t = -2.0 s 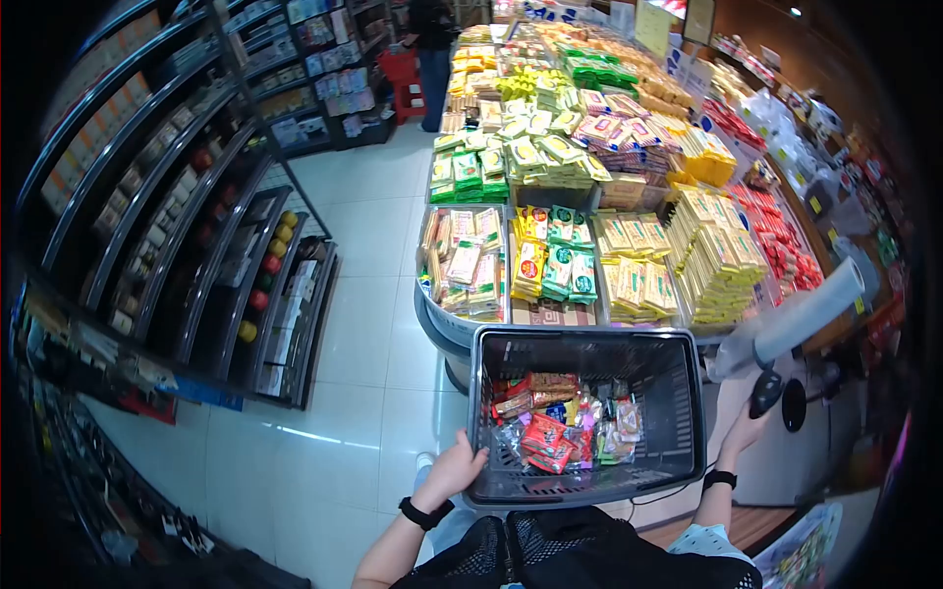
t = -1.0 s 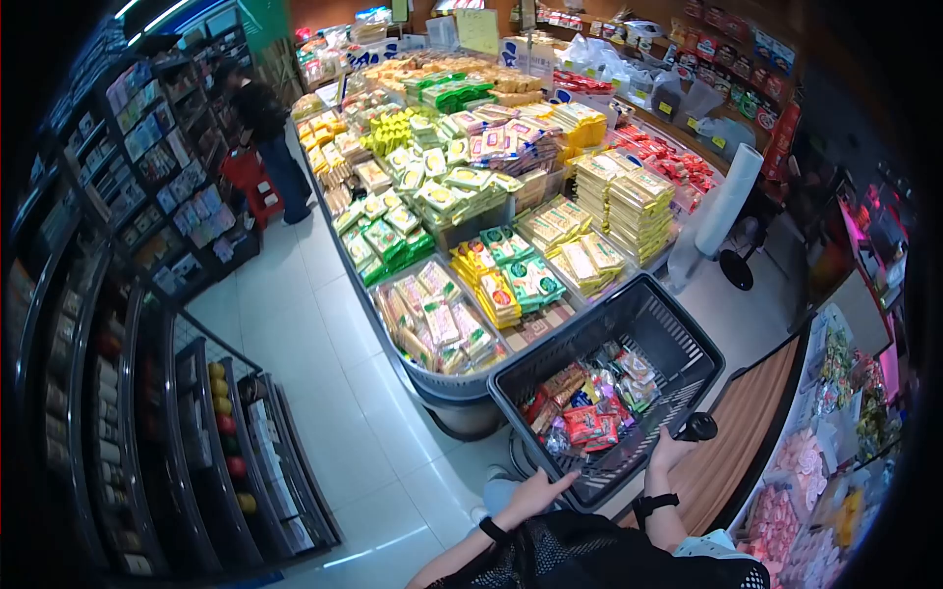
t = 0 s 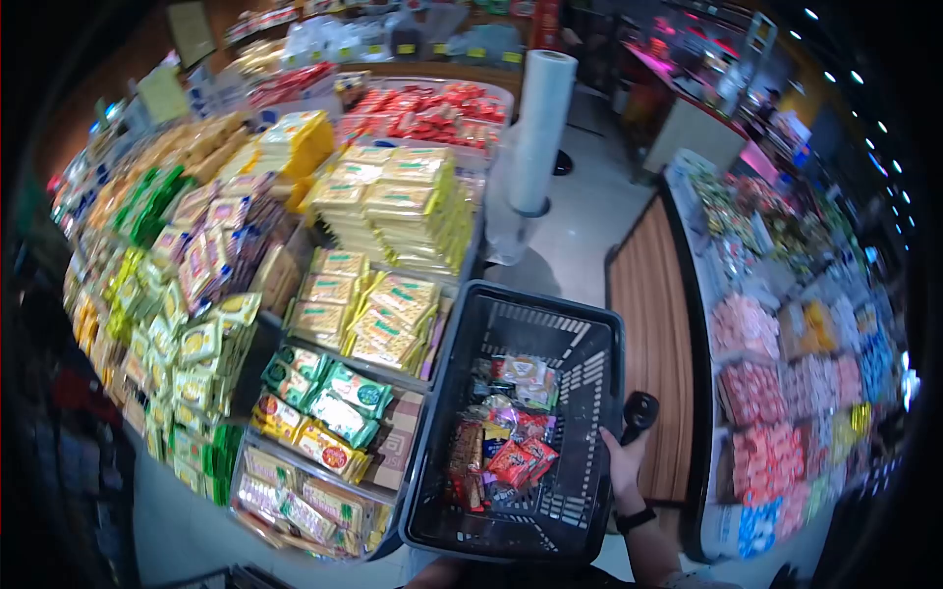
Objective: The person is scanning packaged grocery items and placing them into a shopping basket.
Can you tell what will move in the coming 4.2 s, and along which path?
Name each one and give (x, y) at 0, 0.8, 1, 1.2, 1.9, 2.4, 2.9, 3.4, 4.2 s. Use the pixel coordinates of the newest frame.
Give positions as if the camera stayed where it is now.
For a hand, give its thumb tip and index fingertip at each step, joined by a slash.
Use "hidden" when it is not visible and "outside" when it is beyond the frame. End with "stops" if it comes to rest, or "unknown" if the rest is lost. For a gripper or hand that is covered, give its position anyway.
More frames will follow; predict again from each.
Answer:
dark gray shopping basket: (516, 424) (532, 424) (533, 425) (535, 423) (530, 424) (530, 429) (554, 449) (557, 430) (550, 440)
black handheld barcode scanner: (639, 412) (647, 420) (646, 420) (645, 420) (644, 422) (648, 426) (656, 484) (671, 462) (663, 463)
left hand: (475, 545)/(468, 538) (505, 535)/(504, 527) (503, 541)/(502, 533) (500, 544)/(499, 538) (484, 563)/(482, 558) (474, 540)/(472, 537) (474, 505)/(478, 503) (467, 494)/(444, 468) (493, 529)/(491, 525)
right hand: (606, 435)/(636, 414) (612, 435)/(646, 429) (611, 436)/(643, 432) (611, 434)/(644, 431) (610, 438)/(643, 432) (612, 441)/(649, 437) (627, 482)/(656, 485) (633, 466)/(668, 458) (632, 468)/(657, 458)

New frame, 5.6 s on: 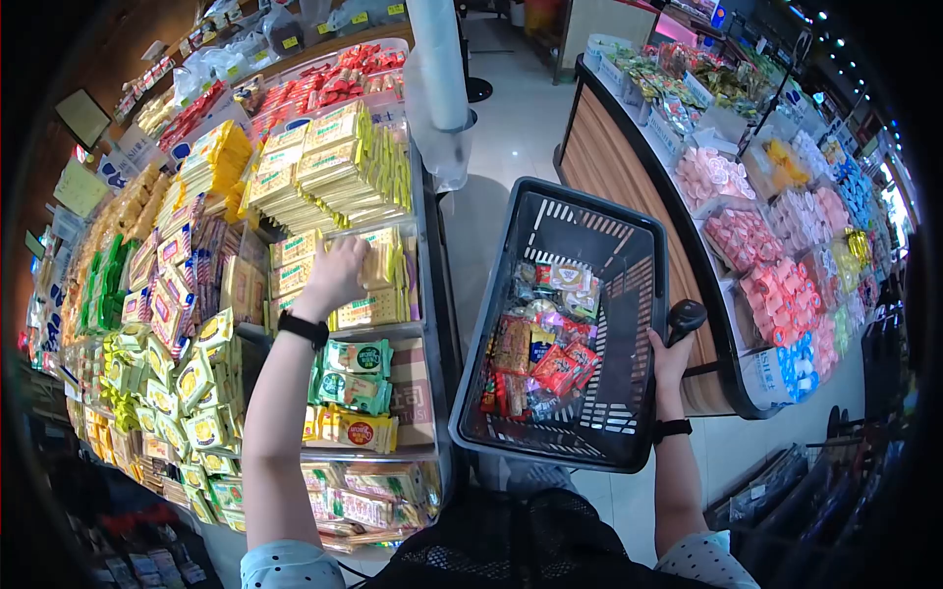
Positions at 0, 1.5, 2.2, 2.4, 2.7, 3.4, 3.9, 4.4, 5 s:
pale yellow biscuit pack with green lettering: (371, 261) (534, 370) (532, 390) stops
mint green biscuit pack: (354, 356) (354, 356) (354, 356) (354, 356) (354, 356) (354, 356) (359, 365) (508, 360) (542, 398)
left hand: (361, 288)/(363, 248) (536, 385)/(522, 367) outside unknown

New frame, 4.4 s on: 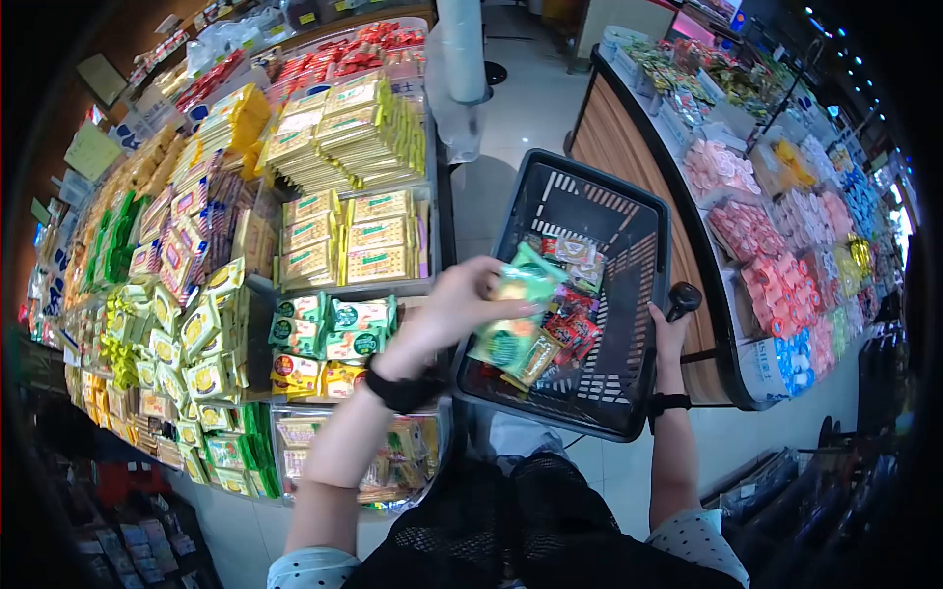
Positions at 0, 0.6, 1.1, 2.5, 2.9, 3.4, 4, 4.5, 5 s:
mint green biscuit pack: (516, 309) (543, 367) (549, 367) (561, 372) stops
yellow snack pack with red circle: (345, 381) (345, 381) (345, 381) (345, 381) (345, 381) (345, 381) (345, 381) (359, 371) (366, 362)
left hand: (530, 311)/(512, 286) (558, 367)/(555, 353) (551, 367)/(552, 353) (546, 285)/(549, 263) (337, 332)/(303, 323) (325, 348)/(276, 344) (313, 365)/(267, 361) (363, 397)/(344, 336) (375, 392)/(349, 356)
right hand: (652, 306)/(682, 301) (653, 315)/(679, 311) (654, 314)/(678, 309) (652, 305)/(672, 303) (654, 304)/(666, 300) stops

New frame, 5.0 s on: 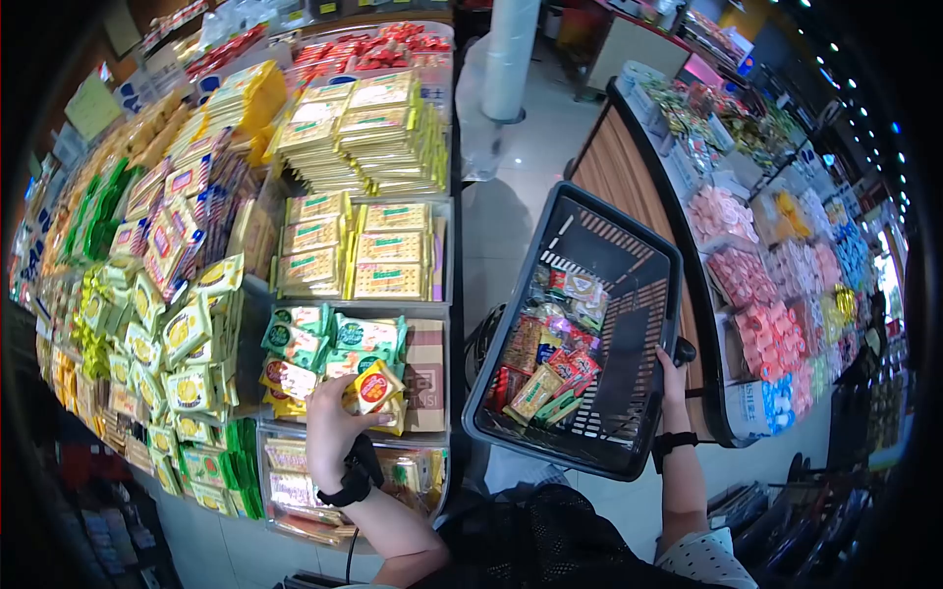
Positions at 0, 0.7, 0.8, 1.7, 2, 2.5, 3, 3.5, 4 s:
yellow snack pack with red circle: (374, 389) (551, 385) (585, 392) (573, 430) stops
left hand: (384, 422)/(357, 381) (567, 421)/(542, 380) (592, 419)/(573, 392) (584, 440)/(572, 417) (605, 415)/(602, 395) (499, 488)/(460, 479) (499, 503)/(488, 503) (514, 512)/(506, 508) (517, 516)/(506, 518)

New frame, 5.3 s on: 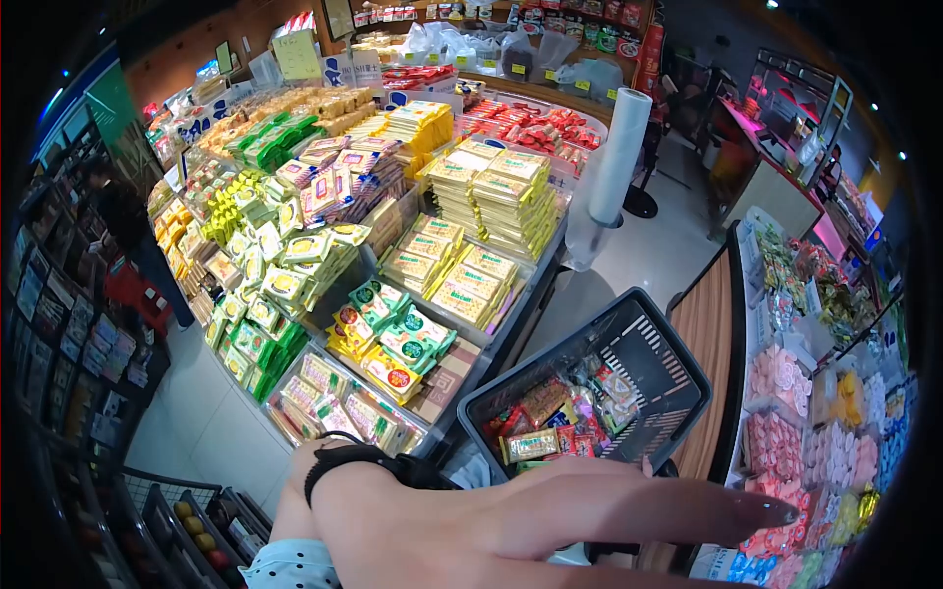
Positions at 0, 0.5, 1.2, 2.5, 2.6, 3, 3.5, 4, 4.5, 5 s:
dark gray shopping basket: (586, 395) (586, 411) (587, 412) (595, 418) (589, 422) (587, 420) (585, 416) (588, 416) (591, 414) (607, 416)
cracker pack with pink label and blue ends: (348, 183) (332, 187) (363, 159) (574, 468) stops
clear cracker pack with purple and green print: (336, 420) (336, 420) (336, 420) (336, 420) (336, 420) (336, 420) (349, 394) (576, 424) (562, 438) (569, 446)
left hand: outside (361, 223)/(332, 176) (366, 177)/(356, 171) (481, 411)/(475, 385) (380, 393)/(351, 375) (383, 410)/(331, 393) (379, 408)/(341, 372) (573, 460)/(579, 398) (561, 454)/(576, 430) (579, 471)/(581, 429)

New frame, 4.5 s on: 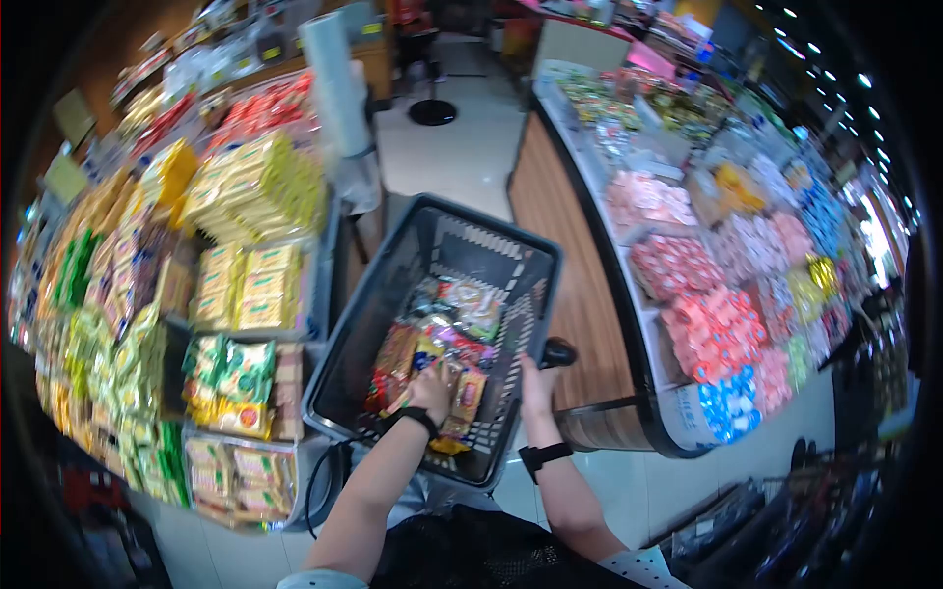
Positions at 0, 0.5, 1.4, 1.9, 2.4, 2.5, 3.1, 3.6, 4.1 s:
pale green snack pack with yellow oval: hidden hidden (107, 404) (107, 404) hidden hidden hidden (127, 354) (132, 353)
left hand: (443, 393)/(444, 361) (461, 403)/(440, 361) (199, 475)/(201, 466) (130, 371)/(102, 388) (146, 346)/(111, 361) (156, 356)/(114, 362) (146, 358)/(118, 345) (135, 350)/(122, 360) (137, 354)/(121, 400)

